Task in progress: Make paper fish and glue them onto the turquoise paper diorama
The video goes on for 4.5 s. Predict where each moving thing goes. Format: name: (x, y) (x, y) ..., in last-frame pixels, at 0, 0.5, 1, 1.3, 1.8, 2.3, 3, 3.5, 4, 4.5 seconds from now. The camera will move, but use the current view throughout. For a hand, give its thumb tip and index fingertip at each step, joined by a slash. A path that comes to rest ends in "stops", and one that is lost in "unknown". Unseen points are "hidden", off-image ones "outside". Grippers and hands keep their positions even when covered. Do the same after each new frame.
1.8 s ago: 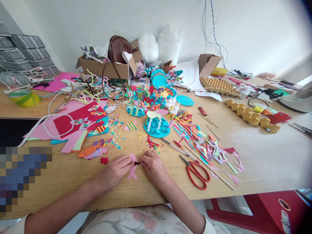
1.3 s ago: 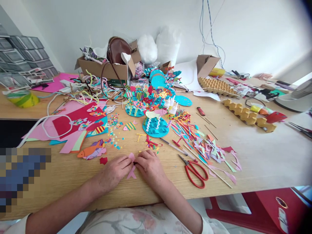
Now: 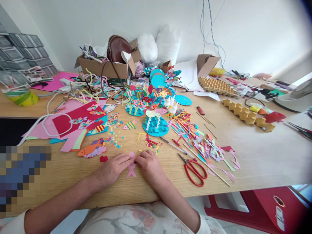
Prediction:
dark red twisted pipe cleaner: hidden (142, 160) (144, 158) (143, 158) (142, 157) (140, 158) (134, 146) (133, 148) (131, 150) (131, 150)
white glue bottle with yellow label: (174, 108) (174, 108) (174, 108) (173, 107) (191, 129) (163, 161) (167, 162) (164, 163) (160, 161) (147, 159)
left hand: (127, 165)/(137, 160) (130, 166)/(138, 165) (131, 166)/(138, 163) (130, 166)/(137, 163) (133, 161)/(135, 163) (132, 161)/(135, 159) (127, 151)/(128, 150) (128, 154)/(129, 155) (127, 171)/(135, 169) (126, 174)/(134, 169)
right hand: (136, 162)/(136, 163) (154, 152)/(149, 148) (177, 115)/(176, 111) (171, 115)/(170, 111) (185, 138)/(184, 132) (162, 166)/(165, 161) (166, 169)/(170, 159) (164, 172)/(167, 160) (158, 167)/(161, 155) (142, 165)/(146, 155)

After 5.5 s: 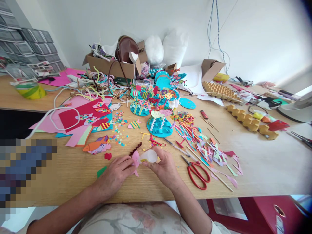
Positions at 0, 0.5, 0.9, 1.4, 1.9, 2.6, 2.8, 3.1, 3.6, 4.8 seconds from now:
white glue bottle with yellow label: (149, 157) (148, 156) (148, 156) (148, 156) (147, 155) (148, 156) (147, 156) (151, 153) (154, 154) (166, 148)
right hand: (141, 160)/(146, 160) (140, 160)/(146, 161) (140, 160)/(147, 161) (140, 159)/(148, 160) (140, 158)/(147, 160) (139, 160)/(146, 160) (139, 160)/(145, 160) (143, 157)/(149, 156) (146, 158)/(152, 156) (166, 149)/(168, 146)

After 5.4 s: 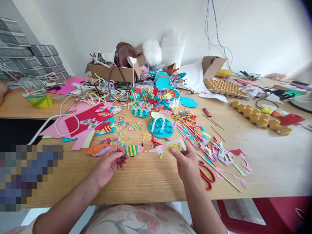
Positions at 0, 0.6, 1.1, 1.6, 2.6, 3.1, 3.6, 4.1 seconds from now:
pink paper fish with green and yellow striped front: (132, 150) (130, 146) (131, 145) (139, 164) (144, 166) stops
white glue bottle with yellow label: (171, 147) (171, 147) (171, 146) (173, 149) (157, 160) stops
left hand: (125, 154)/(123, 152) (125, 156)/(124, 153) (131, 157)/(127, 154) (135, 171)/(141, 172) (142, 177)/(146, 179) (142, 176)/(147, 177) (142, 174)/(145, 175) (141, 174)/(144, 175)
right hand: (170, 148)/(173, 144) (169, 148)/(172, 143) (170, 147)/(172, 143) (169, 152)/(173, 146) (151, 164)/(155, 162) (149, 164)/(155, 165) (146, 164)/(153, 165) (146, 163)/(154, 164)

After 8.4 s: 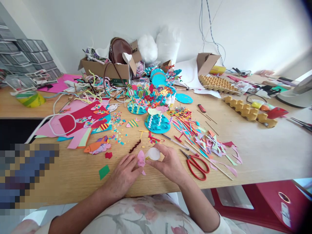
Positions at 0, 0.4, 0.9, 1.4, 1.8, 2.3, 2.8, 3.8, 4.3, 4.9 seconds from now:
white glue bottle with yellow label: (153, 154) (152, 152) (152, 154) (153, 153) (153, 151) (152, 152) (164, 146) (159, 140) (195, 106) (179, 98)
left hand: (139, 171)/(142, 168) (139, 171)/(142, 167) (140, 171)/(142, 168) (139, 172)/(142, 168) (140, 171)/(143, 168) (139, 171)/(142, 169) (140, 170)/(143, 169) (162, 148)/(162, 139) (157, 133)/(162, 124) (129, 144)/(135, 143)
right hand: (145, 158)/(151, 157) (145, 158)/(151, 156) (145, 159)/(150, 157) (145, 158)/(151, 156) (145, 158)/(151, 157) (145, 158)/(149, 156) (163, 148)/(165, 145) (166, 145)/(163, 139) (188, 112)/(189, 108) (175, 100)/(178, 99)

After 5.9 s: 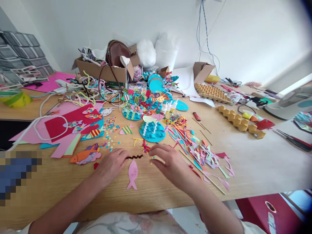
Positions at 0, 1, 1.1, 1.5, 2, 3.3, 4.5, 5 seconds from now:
dark red twisted pipe cleaner: (135, 157) (138, 171) stops
left hand: (127, 158)/(129, 161) (128, 176)/(136, 173) (130, 178)/(137, 174) (133, 178)/(138, 174) (134, 177)/(138, 175) (129, 173)/(139, 174) (130, 176)/(138, 176) unknown
right hand: (152, 159)/(148, 160) (143, 169)/(140, 174) (144, 169)/(140, 174) (143, 169)/(140, 174) (140, 171)/(136, 172) (139, 175)/(135, 176) (139, 172)/(135, 173) (140, 173)/(136, 176)

